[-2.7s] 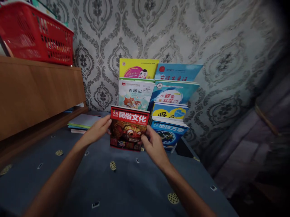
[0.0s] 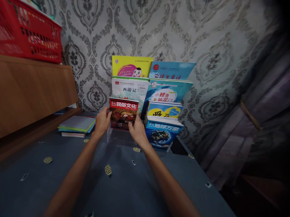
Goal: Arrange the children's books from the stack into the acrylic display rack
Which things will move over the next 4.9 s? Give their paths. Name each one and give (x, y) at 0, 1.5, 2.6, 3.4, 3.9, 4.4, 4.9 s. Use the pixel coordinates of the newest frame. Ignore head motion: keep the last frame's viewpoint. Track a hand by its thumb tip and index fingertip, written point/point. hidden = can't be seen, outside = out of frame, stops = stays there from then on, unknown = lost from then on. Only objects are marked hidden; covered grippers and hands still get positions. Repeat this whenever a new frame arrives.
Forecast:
left hand: (111, 112)/(111, 110) (111, 111)/(112, 113) (95, 117)/(93, 117) (87, 140)/(84, 131) (89, 130)/(86, 127) (88, 129)/(85, 126) (83, 122)/(82, 121)

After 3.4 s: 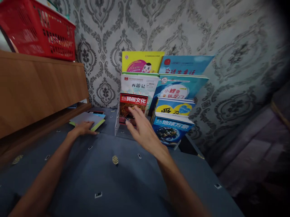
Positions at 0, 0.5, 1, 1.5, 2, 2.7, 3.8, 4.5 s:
gray notebook: (87, 119) (89, 117) (90, 117) (91, 114) (83, 125) (90, 137) (143, 163) (138, 164)
left hand: (97, 133)/(94, 124) (99, 124)/(95, 121) (97, 123)/(94, 120) (93, 116)/(93, 115) (85, 130)/(91, 123) (91, 144)/(98, 135) unknown
right hand: (126, 122)/(126, 108) (118, 164)/(111, 155) (124, 184)/(116, 176) (124, 184)/(116, 176) (123, 184)/(117, 175) (123, 183)/(117, 175) (134, 165)/(130, 155) (127, 168)/(128, 153)

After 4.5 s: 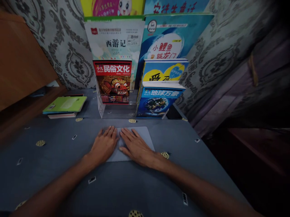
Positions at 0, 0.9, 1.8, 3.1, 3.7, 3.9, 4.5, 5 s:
gray notebook: (128, 143) (126, 143) (130, 147) (123, 151) stops
left hand: (116, 137)/(117, 130) (115, 138)/(114, 131) (128, 164)/(132, 147) (115, 140)/(117, 133) (115, 149)/(115, 138) (115, 162)/(117, 147) (117, 182)/(119, 165) (113, 149)/(111, 136)
right hand: (119, 147)/(118, 133) (133, 141)/(135, 128) (138, 141)/(141, 137) (127, 136)/(124, 128) (129, 136)/(126, 128) (129, 136)/(126, 128) (128, 145)/(124, 135) (124, 173)/(119, 154)

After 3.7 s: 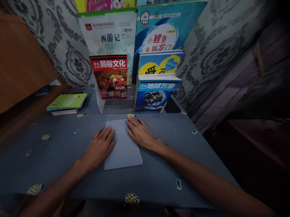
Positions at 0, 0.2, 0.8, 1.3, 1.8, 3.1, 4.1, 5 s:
gray notebook: (121, 143) (122, 142) (122, 142) (121, 142) (120, 142) (130, 132) (123, 138) (121, 138)
left hand: (114, 141)/(115, 131) (114, 152)/(116, 139) (115, 169)/(118, 155) (112, 141)/(110, 129) (109, 126)/(106, 120) (116, 143)/(135, 137) (103, 144)/(121, 138) (108, 142)/(118, 135)
right hand: (128, 129)/(125, 122) (128, 129)/(125, 122) (126, 137)/(123, 128) (122, 162)/(118, 145) (123, 162)/(118, 146) (155, 114)/(138, 122) (144, 148)/(145, 151) (104, 129)/(104, 123)

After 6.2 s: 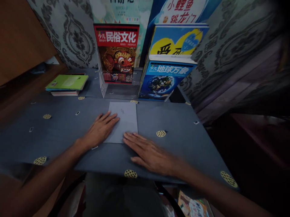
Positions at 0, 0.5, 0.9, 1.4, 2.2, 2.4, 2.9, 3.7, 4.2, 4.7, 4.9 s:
gray notebook: (121, 121) (121, 121) (119, 122) (112, 121) (114, 120) (114, 120) (115, 119) (115, 119) (115, 120) (112, 119) (112, 119)
left hand: (110, 125)/(118, 120) (111, 125)/(118, 120) (112, 122)/(117, 118) (130, 123)/(127, 119) (130, 117)/(130, 115) (130, 119)/(130, 117) (130, 118)/(130, 119) (130, 120)/(130, 120) (109, 136)/(113, 122) (114, 140)/(118, 133) (115, 138)/(119, 135)
right hand: (128, 160)/(120, 140) (115, 167)/(110, 145) (124, 168)/(121, 143) (135, 125)/(128, 125) (146, 107)/(140, 105) (147, 107)/(140, 105) (147, 107)/(140, 105) (143, 112)/(137, 113) (132, 116)/(128, 112) (132, 115)/(127, 109) (130, 120)/(124, 115)

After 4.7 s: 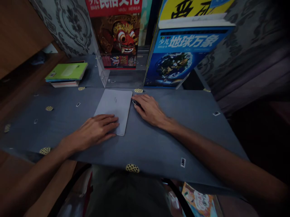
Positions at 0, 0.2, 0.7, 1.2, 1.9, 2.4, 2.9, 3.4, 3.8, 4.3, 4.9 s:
gray notebook: (112, 110) (112, 110) (112, 110) (112, 113) (110, 113) (109, 109) (110, 106) (110, 112) (110, 107) (110, 108) (112, 88)
left hand: (115, 133)/(119, 126) (115, 131)/(120, 128) (114, 132)/(120, 130) (108, 109)/(107, 101) (101, 99)/(103, 94) (98, 96)/(100, 95) (90, 92)/(93, 91) (84, 94)/(94, 92) (101, 108)/(104, 103) (105, 108)/(103, 103) (109, 91)/(107, 87)
right hand: (135, 106)/(130, 99) (133, 111)/(126, 106) (126, 124)/(118, 121) (117, 119)/(119, 106) (113, 137)/(121, 108) (118, 134)/(122, 101) (125, 113)/(130, 91) (131, 118)/(123, 101) (133, 115)/(123, 109) (131, 114)/(122, 109) (132, 96)/(125, 86)

